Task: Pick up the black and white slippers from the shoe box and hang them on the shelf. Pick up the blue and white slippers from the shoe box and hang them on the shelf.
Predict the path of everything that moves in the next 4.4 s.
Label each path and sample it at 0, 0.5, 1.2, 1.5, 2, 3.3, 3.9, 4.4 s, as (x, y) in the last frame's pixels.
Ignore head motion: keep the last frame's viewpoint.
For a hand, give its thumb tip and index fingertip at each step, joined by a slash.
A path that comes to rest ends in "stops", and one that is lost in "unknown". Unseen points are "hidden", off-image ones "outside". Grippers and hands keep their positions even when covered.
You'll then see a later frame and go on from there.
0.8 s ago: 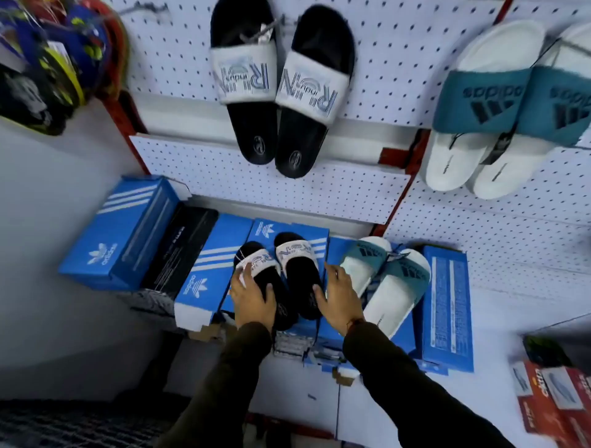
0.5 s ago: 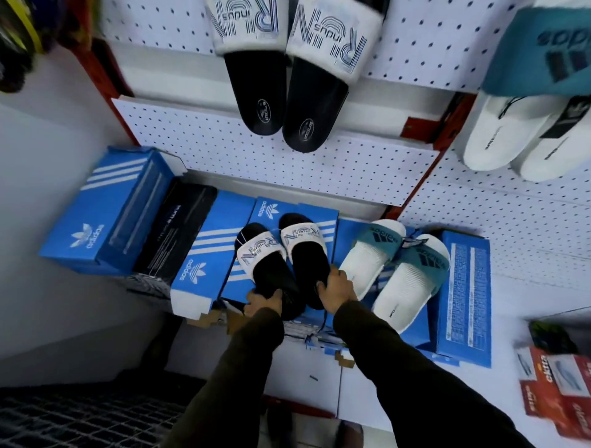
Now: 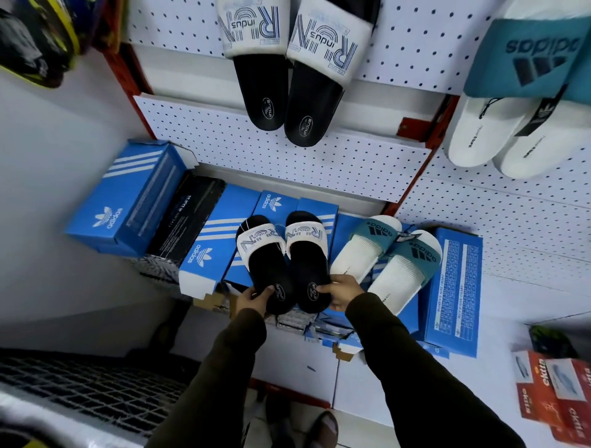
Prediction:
pair of black and white slippers: (284, 261) (298, 219) outside (263, 60) (276, 84) (269, 65) stops
pair of teal and white Adidas slippers: (386, 264) (386, 264) (386, 264) (386, 264) (386, 264) (385, 272) (416, 265) (552, 185)
left hand: (273, 288)/(263, 290) (267, 268)/(259, 253) (198, 84)/(190, 65) (208, 120)/(202, 108) (237, 158)/(226, 145) (354, 268)/(340, 272) (370, 287)/(357, 275) (444, 232)/(431, 207)
right hand: (317, 292)/(316, 284) (339, 278)/(342, 258) (344, 112)/(364, 73) (322, 140)/(335, 114) (313, 167)/(325, 144) (397, 302)/(403, 299) (441, 322)/(447, 301) (585, 281)/outside

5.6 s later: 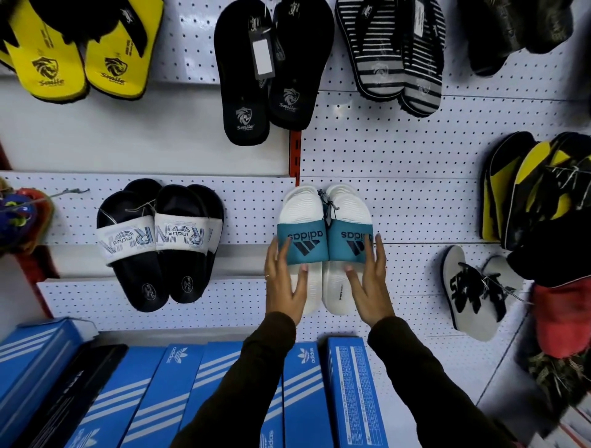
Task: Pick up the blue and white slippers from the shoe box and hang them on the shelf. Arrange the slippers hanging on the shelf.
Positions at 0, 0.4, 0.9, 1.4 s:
left hand: (304, 263)/(288, 237) (320, 269)/(312, 238) (225, 257)/(221, 231) (133, 266)/(124, 239)
right hand: (348, 264)/(368, 234) (336, 266)/(348, 237) (262, 263)/(276, 231) (164, 271)/(170, 236)

